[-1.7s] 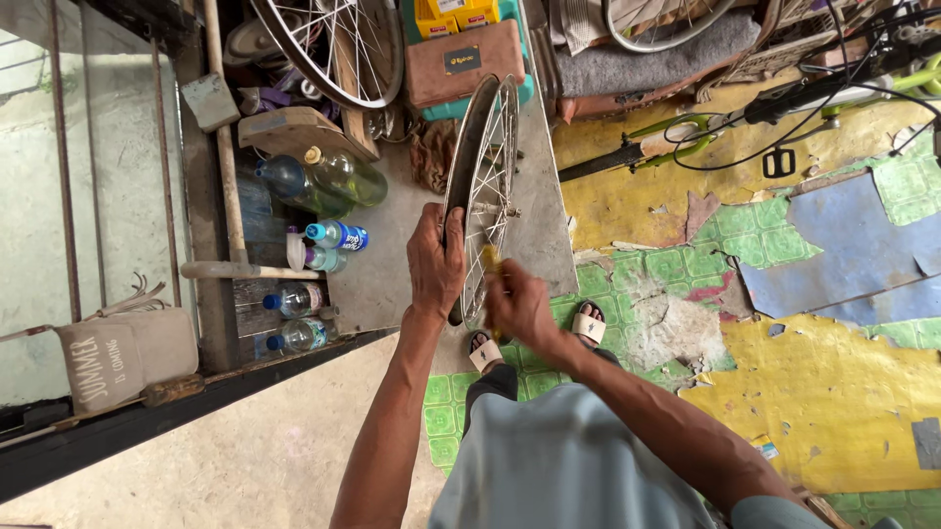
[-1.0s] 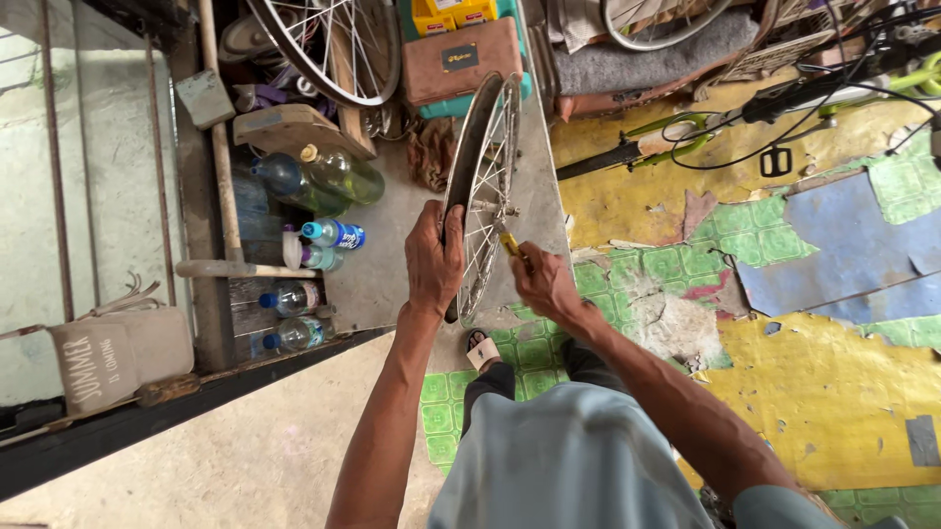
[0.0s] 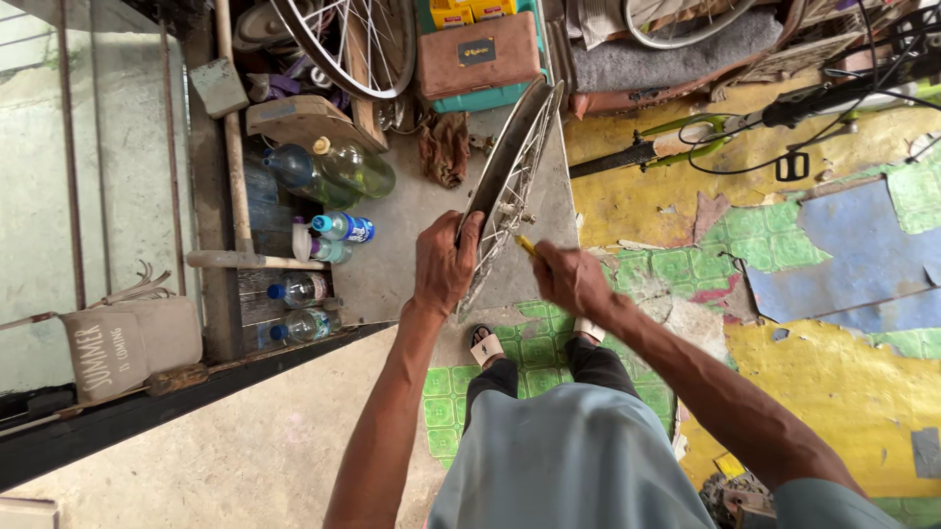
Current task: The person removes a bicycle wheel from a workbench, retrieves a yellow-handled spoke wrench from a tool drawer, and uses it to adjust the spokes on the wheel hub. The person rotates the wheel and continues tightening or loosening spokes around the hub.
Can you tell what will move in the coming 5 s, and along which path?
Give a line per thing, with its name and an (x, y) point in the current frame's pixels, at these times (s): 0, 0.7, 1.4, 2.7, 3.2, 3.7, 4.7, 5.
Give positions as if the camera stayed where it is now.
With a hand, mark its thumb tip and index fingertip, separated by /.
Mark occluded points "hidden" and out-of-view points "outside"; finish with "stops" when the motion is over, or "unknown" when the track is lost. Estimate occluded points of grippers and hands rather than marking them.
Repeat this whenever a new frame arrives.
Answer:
tireless spoked bicycle wheel: (504, 201) (512, 201) (497, 187) (521, 193) (533, 190) (512, 179) (535, 170) (536, 169)
yellow-handled tool: (526, 245) (530, 246) (529, 225) (527, 228) (539, 240) (539, 225) (551, 196) (551, 195)
left hand: (475, 215)/(472, 236) (486, 214)/(485, 240) (471, 176)/(475, 207) (512, 179)/(501, 200) (532, 184)/(517, 210) (487, 162)/(490, 195) (526, 163)/(509, 169) (528, 162)/(511, 172)
right hand: (540, 253)/(545, 262) (541, 256)/(547, 265) (526, 238)/(524, 247) (547, 238)/(541, 229) (561, 245)/(560, 240) (549, 236)/(549, 230) (569, 194)/(564, 186) (569, 195)/(564, 183)

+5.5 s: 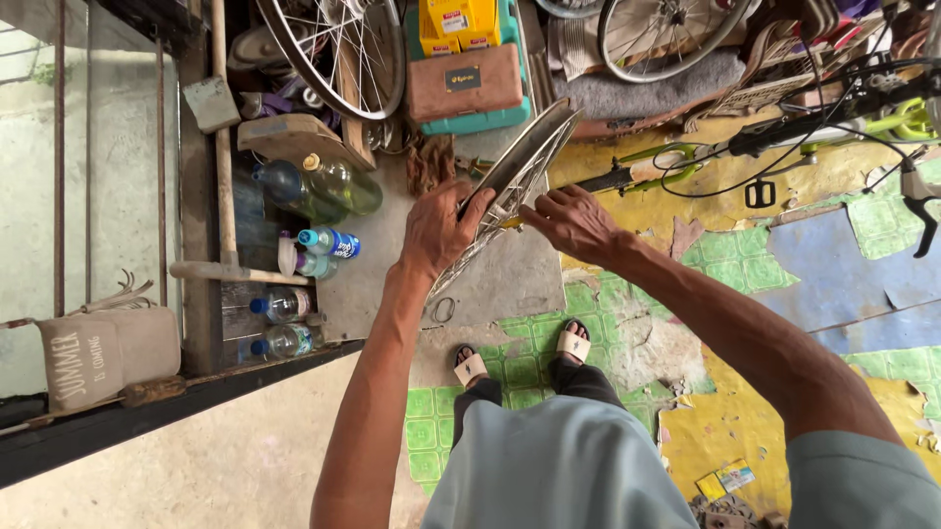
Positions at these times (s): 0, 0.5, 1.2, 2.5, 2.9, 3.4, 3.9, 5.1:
tireless spoked bicycle wheel: (501, 198) (507, 202) (493, 204) (486, 197) stops
yellow-handled tool: (513, 223) (512, 226) (504, 255) (503, 241) (514, 243) (516, 248) (511, 239) (519, 235)
left hand: (489, 192)/(477, 195) (495, 202)/(472, 213) (470, 188)/(472, 200) (464, 180)/(466, 198) (464, 175)/(475, 211) (472, 185)/(478, 217) (466, 182)/(477, 210) (463, 182)/(471, 192)
right hand: (537, 220)/(523, 210) (536, 223)/(523, 211) (506, 261)/(503, 265) (502, 255)/(502, 262) (511, 254)/(509, 257) (512, 257)/(509, 263) (509, 249)/(505, 258) (518, 244)/(517, 250)

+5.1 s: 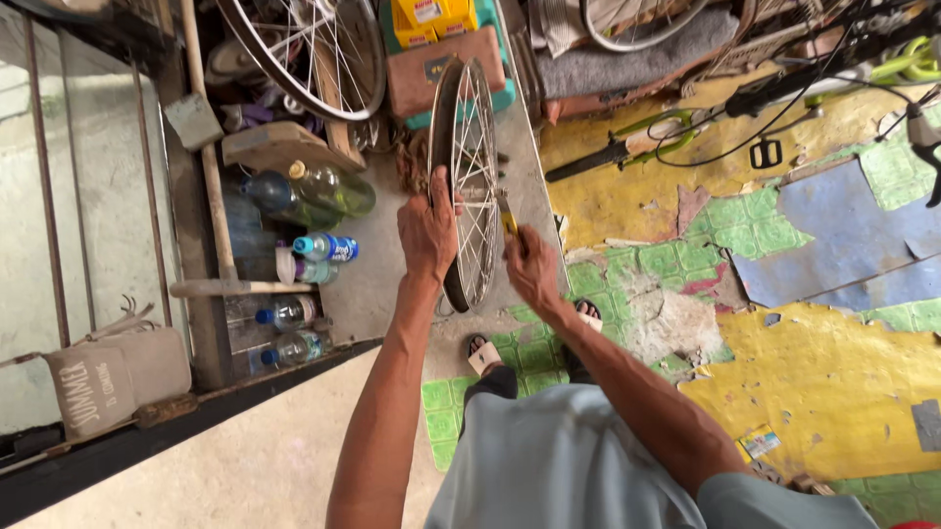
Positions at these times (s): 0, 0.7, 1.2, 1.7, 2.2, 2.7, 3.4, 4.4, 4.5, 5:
yellow-handled tool: (509, 223) (498, 231) (501, 223) (478, 263) (490, 229) (509, 214) (513, 220) (509, 225) stops
left hand: (443, 178)/(454, 186) (432, 172)/(451, 196) (438, 173)/(457, 203) (438, 177)/(459, 208) (443, 174)/(452, 186) (442, 171)/(462, 202) (437, 171)/(456, 197) stops
right hand: (509, 232)/(508, 238) (506, 243)/(501, 243) (509, 239)/(502, 231) (502, 265)/(489, 255) (507, 231)/(499, 224) (517, 223)/(512, 218) (513, 231)/(513, 242) (507, 232)/(505, 246) stops

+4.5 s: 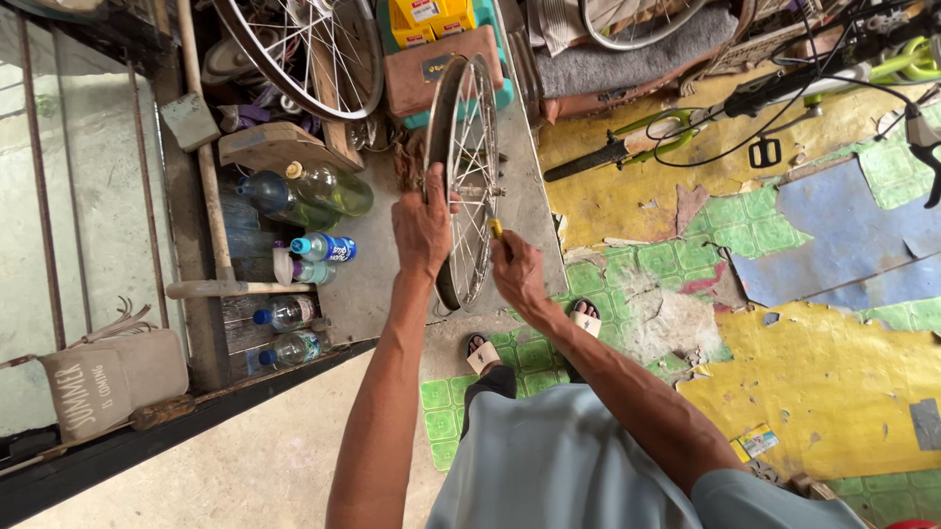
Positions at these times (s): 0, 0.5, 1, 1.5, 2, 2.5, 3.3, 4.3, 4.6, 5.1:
left hand: (433, 169)/(455, 200) (432, 172)/(451, 199) (440, 181)/(455, 194) (439, 183)/(442, 165) (445, 194)/(449, 181) (436, 175)/(452, 189) (429, 179)/(452, 211) (413, 178)/(439, 212) stops
right hand: (497, 235)/(495, 249) (498, 233)/(499, 245) (512, 232)/(518, 248) (511, 233)/(518, 249) (515, 220)/(524, 232) (503, 227)/(505, 243) (511, 233)/(514, 240) (507, 242)/(510, 252) (506, 247)/(507, 262) (515, 241)/(519, 250)

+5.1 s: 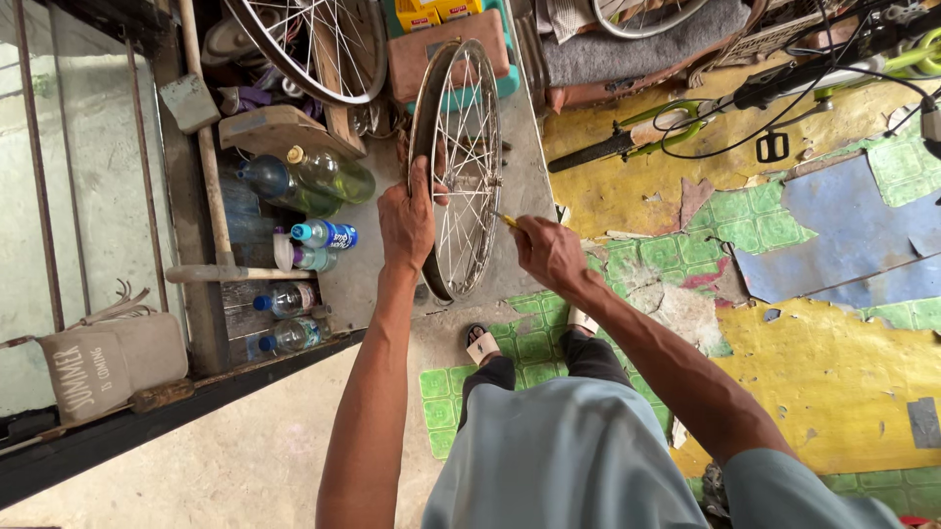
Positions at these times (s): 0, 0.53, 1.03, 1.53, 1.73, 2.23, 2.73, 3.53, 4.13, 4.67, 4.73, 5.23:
left hand: (418, 164)/(444, 194) (434, 162)/(454, 193) (435, 170)/(456, 194) (428, 170)/(452, 195) (412, 171)/(440, 201) stops
right hand: (515, 230)/(519, 239) (510, 228)/(517, 245) (506, 238)/(509, 253) (504, 214)/(505, 232) (505, 220)/(507, 236) (499, 218)/(499, 238) stops

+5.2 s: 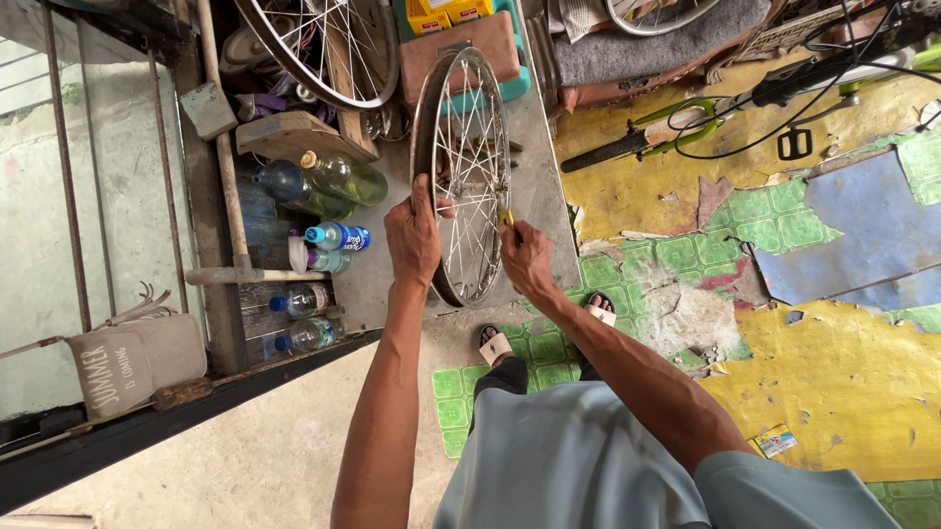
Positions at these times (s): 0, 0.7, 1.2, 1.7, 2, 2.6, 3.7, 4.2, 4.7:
tireless spoked bicycle wheel: (462, 178) (462, 180) (460, 182) (437, 197) (433, 200) (435, 196) (438, 200) stops
yellow-handled tool: (507, 219) (505, 208) (510, 230) (488, 235) (488, 231) (489, 225) (501, 245) (494, 233) (482, 231)
left hand: (417, 181)/(448, 208) (416, 187)/(446, 214) (414, 189)/(445, 216) (364, 227)/(407, 241) (361, 231)/(404, 243) (368, 215)/(408, 233) (386, 206)/(396, 235) (375, 219)/(390, 242) (377, 218)/(392, 246)
right hand: (504, 221)/(507, 236) (505, 212)/(506, 229) (507, 231)/(511, 248) (486, 243)/(489, 252) (487, 238)/(492, 247) (484, 230)/(486, 247) (502, 253)/(503, 253) (490, 239)/(491, 243) (488, 236)/(488, 243)

